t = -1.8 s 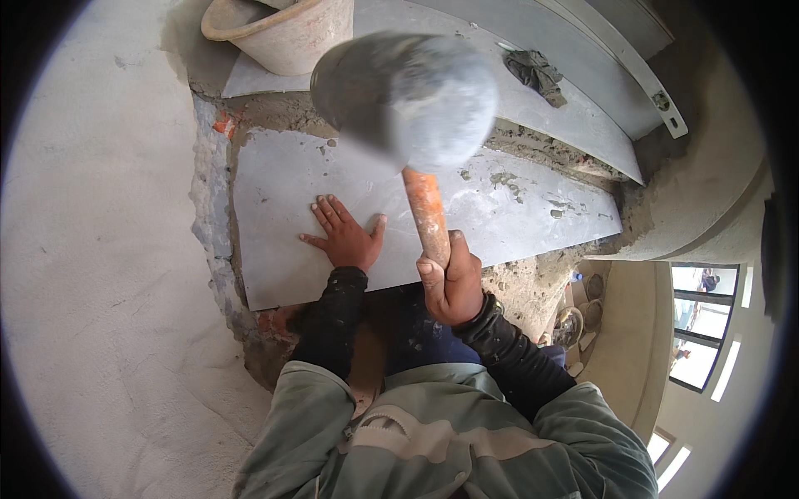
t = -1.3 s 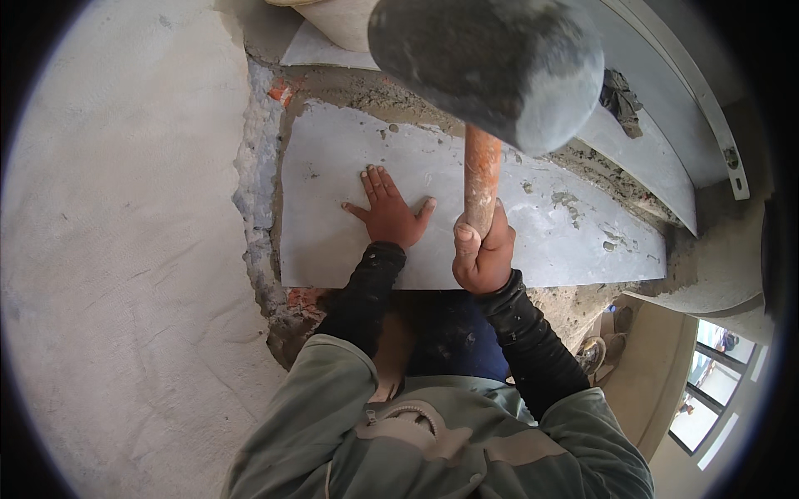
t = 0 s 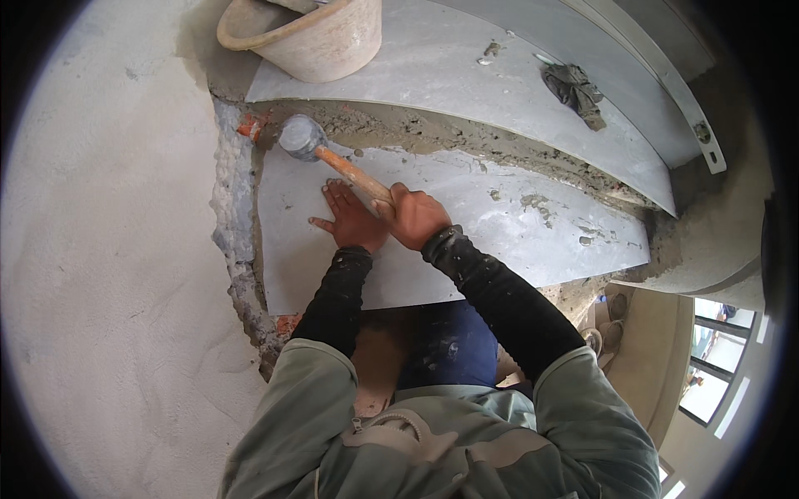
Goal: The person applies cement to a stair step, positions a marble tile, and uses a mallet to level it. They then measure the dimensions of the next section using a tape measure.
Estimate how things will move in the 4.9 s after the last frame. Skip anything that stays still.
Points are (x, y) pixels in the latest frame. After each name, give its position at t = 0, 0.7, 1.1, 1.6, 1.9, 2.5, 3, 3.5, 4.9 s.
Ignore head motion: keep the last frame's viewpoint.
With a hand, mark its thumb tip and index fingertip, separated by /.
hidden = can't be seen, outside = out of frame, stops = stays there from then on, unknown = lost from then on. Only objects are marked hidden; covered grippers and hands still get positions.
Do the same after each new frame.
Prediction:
rubber mallet with wooden handle: (328, 156) (558, 288) (572, 316) (554, 311) stops
yellow and black tape measure: hidden (513, 332) (513, 332) (514, 327) (515, 324) (515, 350) (523, 187) (365, 83) (329, 67)
right hand: (383, 208)/(402, 206) (532, 335)/(536, 334) (539, 342)/(543, 348) (486, 332)/(502, 305) (507, 325)/(516, 298) (531, 353)/(534, 298) (601, 176)/(573, 109) (344, 104)/(340, 78) (302, 96)/(308, 81)

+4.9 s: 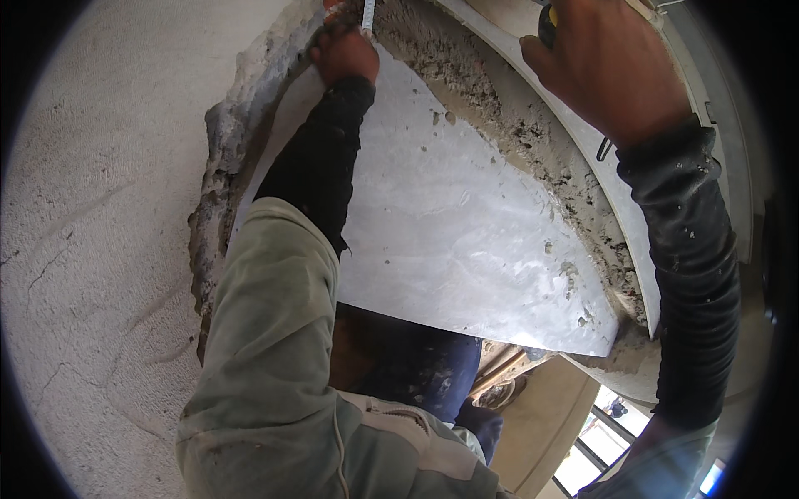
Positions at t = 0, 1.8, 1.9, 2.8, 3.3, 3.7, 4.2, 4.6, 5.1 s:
yellow and black tape measure: (548, 25) (624, 419) (619, 420) (613, 382) (603, 406) (491, 435) (491, 395) (497, 411) (520, 444)
left hand: (365, 37)/(357, 31) (604, 317)/(599, 312) (605, 320)/(600, 314) (607, 311)/(603, 303) (609, 317)/(608, 311) (502, 414)/(513, 407) (437, 388)/(447, 348) (467, 446)/(482, 416) outside
right hand: (563, 37)/(580, 32) (629, 418)/(646, 412) (629, 418)/(646, 413) (628, 399)/(641, 396) (612, 414)/(626, 412) (485, 443)/(504, 422) (493, 393)/(493, 391) (509, 405)/(503, 399) (519, 440)/(517, 437)

